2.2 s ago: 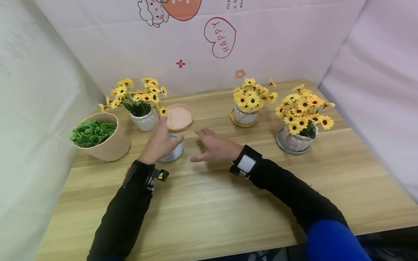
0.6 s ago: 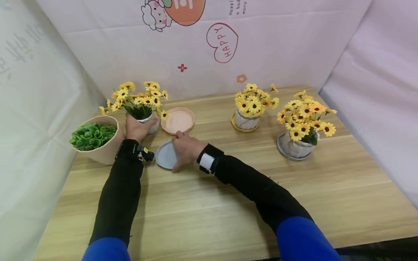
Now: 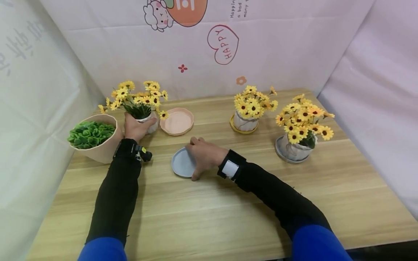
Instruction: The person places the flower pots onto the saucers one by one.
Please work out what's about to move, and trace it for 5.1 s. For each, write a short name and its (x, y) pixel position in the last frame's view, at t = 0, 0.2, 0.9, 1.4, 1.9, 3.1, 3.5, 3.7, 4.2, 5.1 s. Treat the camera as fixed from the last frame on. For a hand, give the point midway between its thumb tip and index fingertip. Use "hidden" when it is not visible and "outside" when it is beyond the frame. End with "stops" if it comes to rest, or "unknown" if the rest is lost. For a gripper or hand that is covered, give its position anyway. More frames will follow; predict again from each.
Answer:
white pot of yellow daisies: (144, 115) (144, 115) (144, 119) (147, 124) (151, 130) (165, 141) (169, 142) (169, 141) (178, 144) (193, 153)
blue-gray saucer: (185, 162) (192, 164) (193, 164) (193, 164) (194, 163) (193, 164) (192, 163) (193, 164) (194, 164) (195, 169)
left hand: (147, 112) (146, 112) (146, 116) (150, 120) (155, 125) (172, 140) (175, 141) (174, 140) (185, 143) (201, 153)
right hand: (191, 164) (198, 165) (200, 165) (200, 165) (200, 164) (199, 164) (198, 163) (198, 164) (199, 162) (207, 166)

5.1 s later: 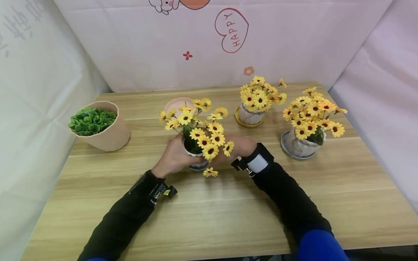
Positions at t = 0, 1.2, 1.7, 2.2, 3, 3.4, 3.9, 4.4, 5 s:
white pot of yellow daisies: (196, 146) (204, 145) (214, 138) (219, 128) (218, 111) (217, 105) (217, 100) stops
blue-gray saucer: (197, 162) hidden hidden hidden hidden hidden (215, 116) (215, 114) (214, 112)
left hand: (204, 146) (204, 147) (211, 141) (214, 130) (215, 111) (213, 104) (213, 97) (211, 96) (208, 102)

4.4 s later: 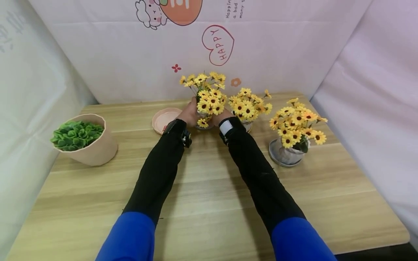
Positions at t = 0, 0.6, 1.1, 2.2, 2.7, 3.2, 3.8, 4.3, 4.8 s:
pink saucer: (168, 121) (168, 121) (168, 121) (170, 122) (169, 123) (171, 132) (174, 144) (177, 157) (179, 168)
left hand: (201, 106) (197, 112) (180, 138) (84, 147) (87, 143) (87, 142) (88, 143) (90, 143) (97, 144)
right hand: (213, 120) (213, 127) (205, 144) (182, 133) (179, 130) unknown

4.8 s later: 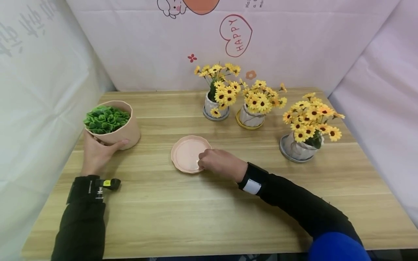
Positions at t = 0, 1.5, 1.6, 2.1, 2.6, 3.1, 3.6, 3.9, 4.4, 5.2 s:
pink saucer: (191, 154) (194, 159) (194, 159) (196, 166) (196, 166) (194, 167) (193, 169) (189, 163) (184, 150) (180, 131)
pink pot with green plant: (113, 125) (148, 131) (148, 130) (182, 137) (190, 146) (189, 147) (187, 144) (183, 137) (178, 127) (175, 110)
left hand: (116, 128) (149, 135) (149, 135) (175, 140) (187, 149) (187, 151) (186, 147) (183, 141) (179, 129) (175, 112)
right hand: (209, 170) (209, 173) (208, 173) (208, 150) (204, 148) (201, 149) (200, 144) (196, 138) (191, 126) (188, 111)

